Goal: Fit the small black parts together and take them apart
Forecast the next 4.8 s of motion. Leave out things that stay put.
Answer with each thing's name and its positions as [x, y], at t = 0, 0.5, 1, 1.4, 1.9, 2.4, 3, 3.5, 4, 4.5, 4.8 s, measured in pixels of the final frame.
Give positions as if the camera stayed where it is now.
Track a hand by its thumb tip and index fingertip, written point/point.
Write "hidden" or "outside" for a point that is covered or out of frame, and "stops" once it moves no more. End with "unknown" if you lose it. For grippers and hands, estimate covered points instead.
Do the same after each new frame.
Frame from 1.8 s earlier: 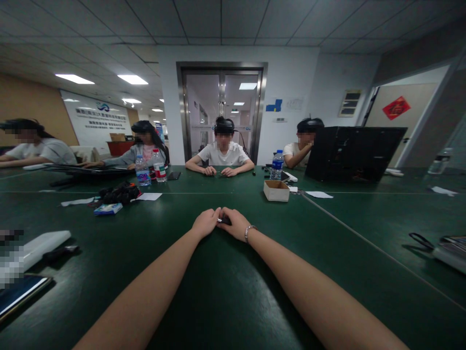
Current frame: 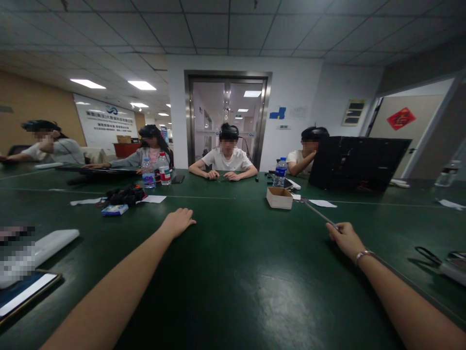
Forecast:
left hand: [195, 221]/[192, 219] [218, 206]/[222, 218] [218, 206]/[220, 218] [216, 204]/[218, 217] [215, 198]/[222, 210] [219, 204]/[223, 210] [225, 213]/[223, 212] stops
right hand: [326, 223]/[333, 228] [332, 222]/[329, 229] [332, 222]/[332, 225] [329, 227]/[330, 230] [230, 220]/[231, 218] [219, 223]/[221, 221] [226, 217]/[226, 212] [229, 216]/[228, 209] [228, 216]/[229, 208] [229, 211]/[230, 210] [230, 211]/[231, 214]

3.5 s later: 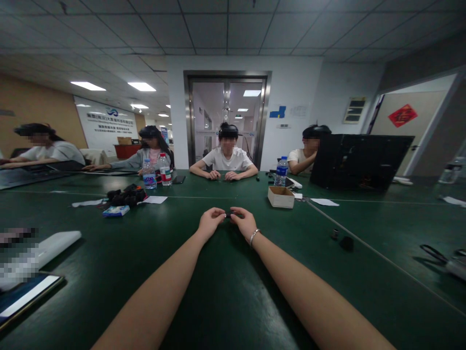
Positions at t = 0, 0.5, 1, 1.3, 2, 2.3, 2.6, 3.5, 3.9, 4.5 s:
right hand: [231, 215]/[230, 209] [230, 216]/[230, 208] [231, 211]/[232, 210] [232, 211]/[233, 213] [229, 220]/[230, 212] [232, 209]/[233, 217] [233, 208]/[234, 218] [230, 216]/[232, 213] stops

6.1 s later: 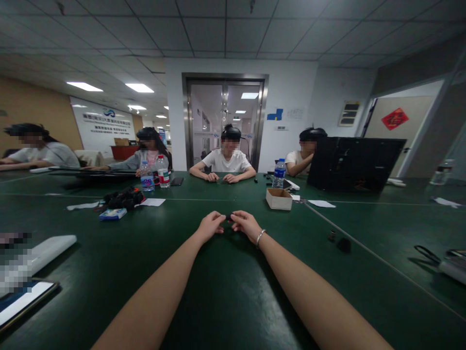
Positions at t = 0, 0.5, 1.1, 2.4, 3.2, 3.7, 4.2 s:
small black part with silver tip: [224, 217] [223, 218] [221, 218] [223, 220] hidden hidden [81, 256]
left hand: [226, 214]/[223, 220] [225, 213]/[223, 218] [224, 212]/[223, 219] [225, 214]/[224, 221] [183, 199]/[184, 212] [108, 243]/[106, 241] unknown
right hand: [230, 216]/[232, 215] [230, 217]/[231, 215] [230, 217]/[231, 215] [229, 218]/[230, 216] [237, 222]/[238, 218] [322, 236]/[324, 236] [266, 226]/[263, 226]

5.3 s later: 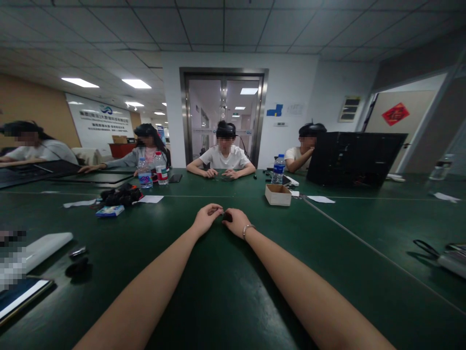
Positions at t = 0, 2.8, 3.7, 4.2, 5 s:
left hand: [222, 211]/[222, 209] [121, 234]/[116, 226] [225, 212]/[224, 212] [225, 212]/[224, 210] [223, 208]/[221, 219]
right hand: [223, 223]/[225, 217] [222, 214]/[221, 213] [226, 216]/[227, 211] [226, 208]/[228, 209] [224, 218]/[229, 212]

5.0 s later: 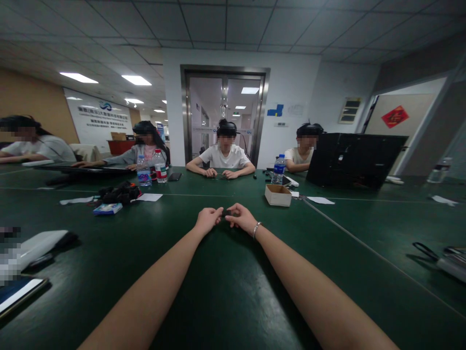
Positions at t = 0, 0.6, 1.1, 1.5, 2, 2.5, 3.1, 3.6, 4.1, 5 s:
left hand: [223, 209]/[220, 219] [222, 209]/[221, 215] [225, 211]/[224, 208] [227, 214]/[226, 210] [225, 212]/[222, 209] [226, 213]/[223, 210] [226, 214]/[223, 209] [225, 211]/[222, 207] [225, 210]/[222, 213] [225, 211]/[224, 216]
right hand: [224, 218]/[229, 212] [224, 213]/[230, 213] [229, 205]/[228, 213] [229, 206]/[232, 217] [230, 207]/[230, 213] stops

